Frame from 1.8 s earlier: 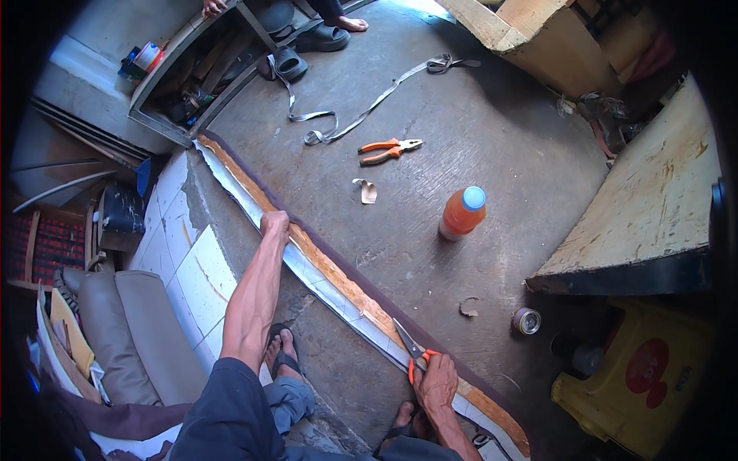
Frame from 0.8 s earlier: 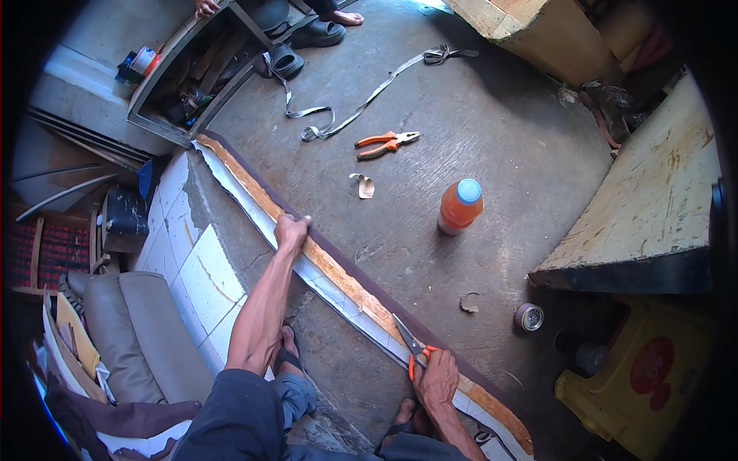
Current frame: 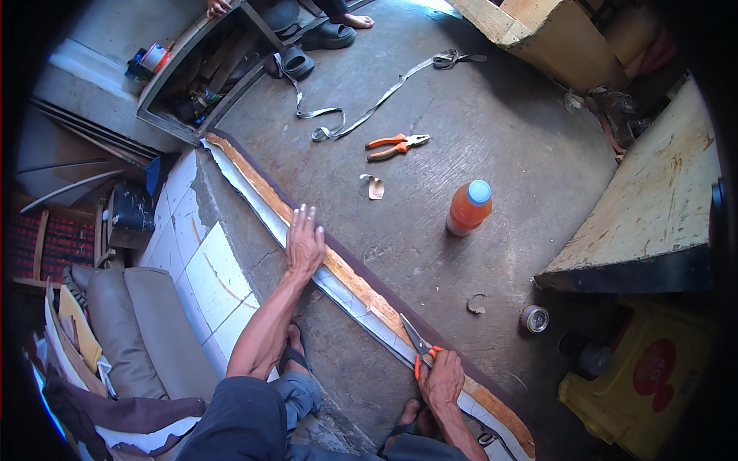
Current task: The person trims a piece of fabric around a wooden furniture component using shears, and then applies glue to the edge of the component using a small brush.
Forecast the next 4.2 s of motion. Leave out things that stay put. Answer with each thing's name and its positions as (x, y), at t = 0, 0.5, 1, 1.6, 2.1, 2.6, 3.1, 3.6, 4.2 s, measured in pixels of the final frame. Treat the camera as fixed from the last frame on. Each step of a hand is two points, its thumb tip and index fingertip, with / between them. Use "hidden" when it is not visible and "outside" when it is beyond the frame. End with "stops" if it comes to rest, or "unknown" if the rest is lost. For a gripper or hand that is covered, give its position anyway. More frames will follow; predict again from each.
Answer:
orange-handled shears: (422, 347) (423, 348) (421, 348) (483, 358) (490, 383) outside outside outside outside
long wooden slat with attached fabric: (351, 280) (353, 283) (355, 286) (356, 281) (406, 321) (406, 321) (406, 321) (410, 338) (405, 339)
left hand: (320, 228)/(309, 206) (303, 212)/(290, 203) (328, 254)/(321, 229) (397, 328)/(400, 300) (460, 389)/(468, 358) (466, 436)/(469, 424) (509, 460)/outside stops
right hand: (422, 368)/(437, 355) (423, 368)/(437, 356) (422, 367)/(436, 357) (473, 370)/(482, 370) (481, 393)/(489, 392) outside outside outside outside

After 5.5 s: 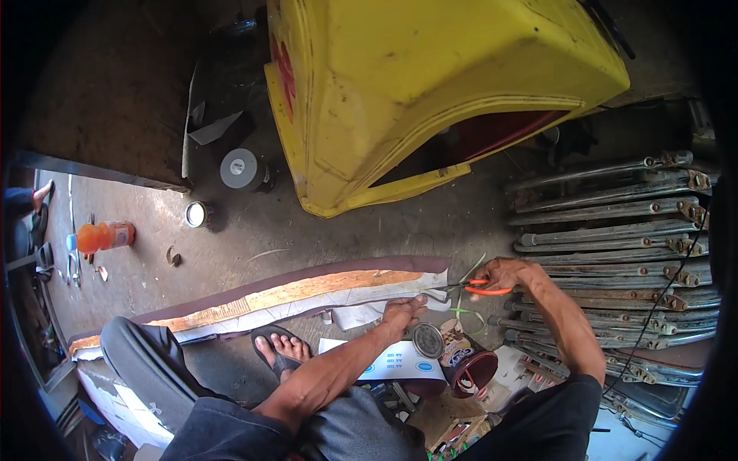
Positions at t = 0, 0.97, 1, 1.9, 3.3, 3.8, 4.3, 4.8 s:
orange-handled shears: (468, 286) (467, 294) (465, 293) (456, 291) (422, 299) (407, 299) (384, 304) (394, 306)
long wooden slat with attached fabric: (254, 303) (254, 304) (253, 305) (254, 309) (222, 313) stops
narrow white fabric offcut strip: (436, 300) (445, 301) (443, 300) (443, 300) (443, 314) (442, 316) (436, 315) (375, 323)
left hand: (422, 298)/(424, 299) (442, 300)/(442, 301) (444, 300)/(444, 301) (443, 305)/(444, 308) (452, 322)/(450, 327) (453, 326)/(452, 330) (455, 331)/(454, 334) (334, 311)/(346, 321)
right hand: (472, 300)/(486, 292) (469, 308)/(482, 300) (467, 308)/(479, 300) (460, 305)/(473, 296) (426, 313)/(431, 303) (412, 313)/(428, 301) (387, 320)/(397, 303) (399, 320)/(408, 308)

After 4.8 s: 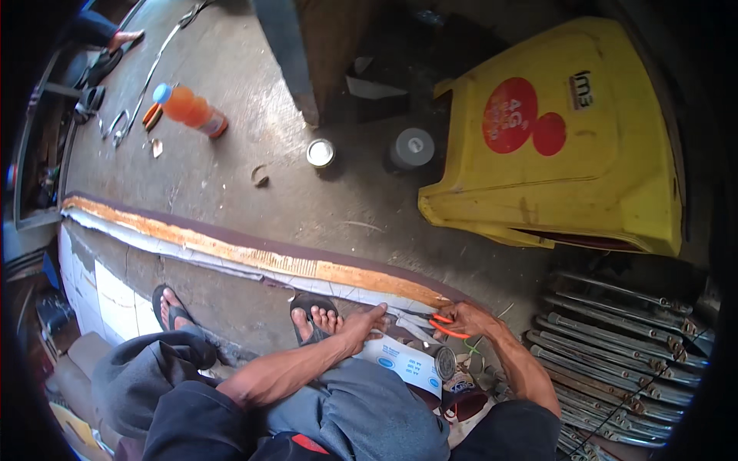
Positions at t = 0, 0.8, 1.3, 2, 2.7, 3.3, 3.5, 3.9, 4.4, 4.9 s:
orange-handled shears: (436, 322) (416, 315) (394, 308) (371, 302) (324, 296) (292, 295) (289, 292) (264, 289) (243, 285) (217, 275)
narrow white fabric offcut strip: (413, 328) (404, 328) (396, 334) (393, 324) (373, 312) (367, 306) (363, 304) (359, 304) (350, 302) (340, 299)
left hand: (384, 303)/(386, 316) (391, 311)/(392, 321) (398, 321)/(394, 326) (400, 325)/(396, 309) (398, 337)/(396, 326) (402, 340)/(397, 333) (404, 338)/(399, 332) (410, 339)/(405, 333) (408, 341)/(403, 336) (400, 340)/(396, 336)
right hand: (436, 335)/(445, 328) (414, 330)/(424, 322) (394, 321)/(403, 315) (370, 314)/(382, 309) (323, 312)/(337, 306) (285, 309)/(305, 305) (283, 307)/(306, 299) (255, 303)/(280, 297) (235, 298)/(264, 293) (208, 288)/(237, 284)

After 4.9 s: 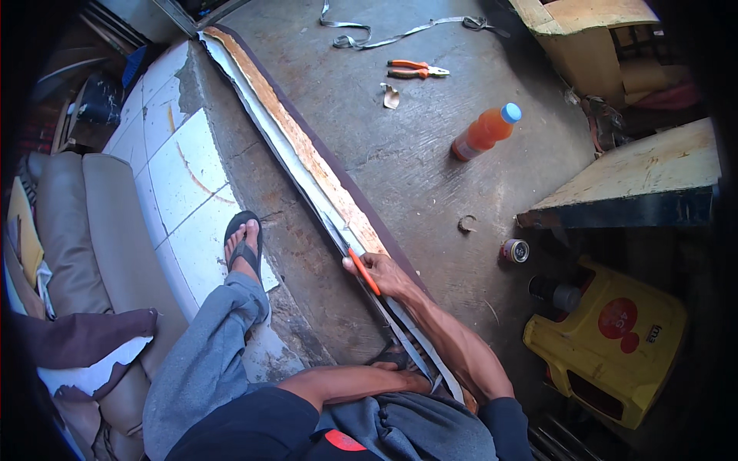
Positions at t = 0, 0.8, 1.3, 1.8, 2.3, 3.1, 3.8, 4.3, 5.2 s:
orange-handled shears: (354, 257) (353, 273) (348, 263) (335, 240) (320, 222) (292, 180) (273, 159) (279, 169) (393, 250)
long wooden slat with attached fabric: (336, 194) (336, 194) (336, 194) (336, 194) (336, 194) (336, 194) (336, 194) (323, 174) (363, 205)
narrow white fabric offcut strip: (405, 341) (408, 342) (327, 248) (320, 250) (310, 250) (299, 253) (288, 255) (274, 234) (316, 232)
left hand: (431, 402)/(424, 395) (329, 221)/(325, 233) (319, 234)/(321, 240) (313, 238)/(314, 244) (303, 246)/(301, 255) (287, 257)/(286, 264) (275, 274)/(277, 278) (265, 283)/(272, 277) (311, 228)/(308, 231)
right hand: (344, 263)/(361, 276) (339, 281)/(359, 290) (336, 270)/(347, 276) (323, 243)/(336, 256) (306, 224)/(326, 242) (279, 180)/(298, 205) (261, 158)/(281, 182) (278, 167)/(290, 174) (390, 268)/(406, 249)

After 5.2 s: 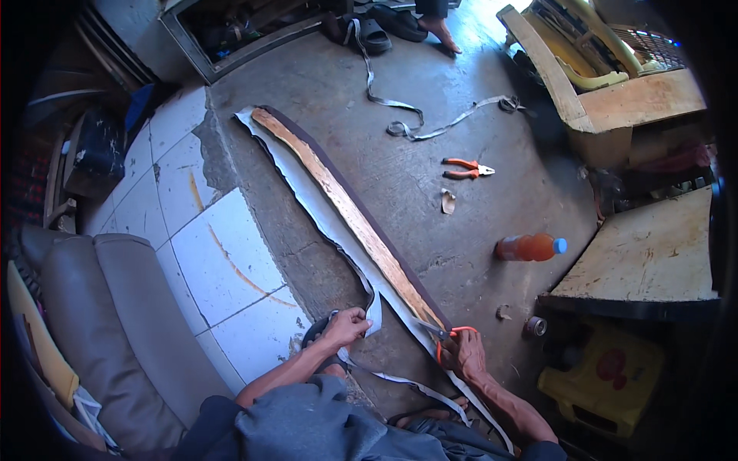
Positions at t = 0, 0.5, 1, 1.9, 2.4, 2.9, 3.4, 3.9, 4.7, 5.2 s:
orange-handled shears: (444, 335) (399, 311) (383, 297) (364, 268) (355, 259) (337, 231) (317, 211) (304, 194) (279, 169) (348, 240)
long wooden slat with attached fabric: (399, 280) (372, 254) (372, 254) (372, 254) (372, 254) (372, 254) (372, 254) (372, 254) (372, 254) (349, 228)
narrow white fabric offcut strip: (372, 320) (374, 326) (368, 326) (369, 324) (370, 324) (371, 318) (370, 314) (369, 305) (363, 293) (201, 286)
left hand: (372, 321)/(367, 322) (372, 325)/(368, 327) (368, 328)/(364, 332) (369, 329)/(365, 333) (369, 329)/(364, 334) (371, 329)/(367, 333) (372, 332)/(370, 337) (373, 333)/(370, 338) (373, 336)/(365, 341) (202, 305)/(208, 296)
right hand: (442, 350)/(455, 334) (392, 316)/(400, 327) (376, 303)/(384, 312) (357, 274)/(371, 289) (346, 264)/(360, 279) (329, 235)/(346, 258) (310, 215)/(330, 236) (295, 197)/(321, 218) (268, 168)/(291, 187) (353, 245)/(361, 228)

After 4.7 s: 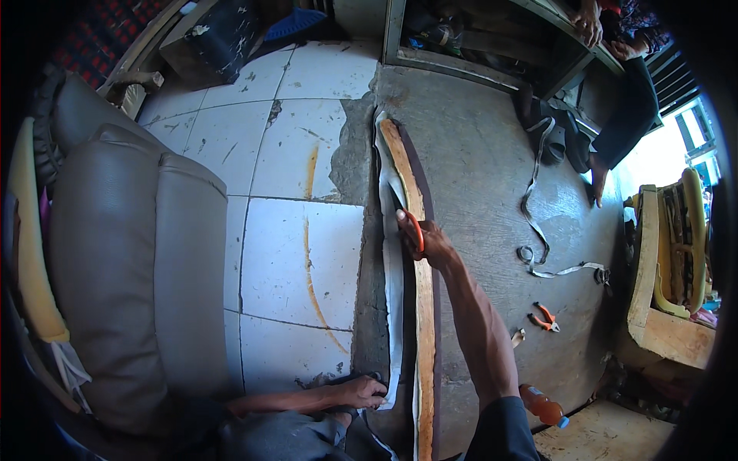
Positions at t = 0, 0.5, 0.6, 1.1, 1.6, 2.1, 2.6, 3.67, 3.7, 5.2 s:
orange-handled shears: (409, 219) (420, 317) (436, 325) (463, 386) (467, 325) (454, 268) (450, 256) (434, 220) (433, 219) (413, 162)
long wooden slat with attached fabric: (424, 294) (429, 308) (443, 313) (469, 369) (499, 243) stops
narrow white fabric offcut strip: (393, 357) (264, 291) (260, 302) (368, 353) (387, 330) (392, 316) (394, 311) (398, 303) (397, 302) (379, 265)
left hand: (385, 404)/(375, 402) (252, 305)/(263, 299) (250, 316)/(258, 311) (407, 260)/(399, 254) (438, 219)/(437, 221) (423, 229)/(423, 230) (419, 226)/(419, 228) (402, 226)/(403, 228) (401, 226)/(402, 228) (375, 204)/(376, 207)
right hand: (400, 212)/(407, 242) (421, 323)/(438, 316) (433, 332)/(449, 324) (454, 394)/(469, 391) (460, 332)/(466, 340) (453, 266)/(442, 289) (448, 256)/(439, 281) (433, 215)/(420, 242) (432, 214)/(420, 240) (420, 149)/(393, 166)

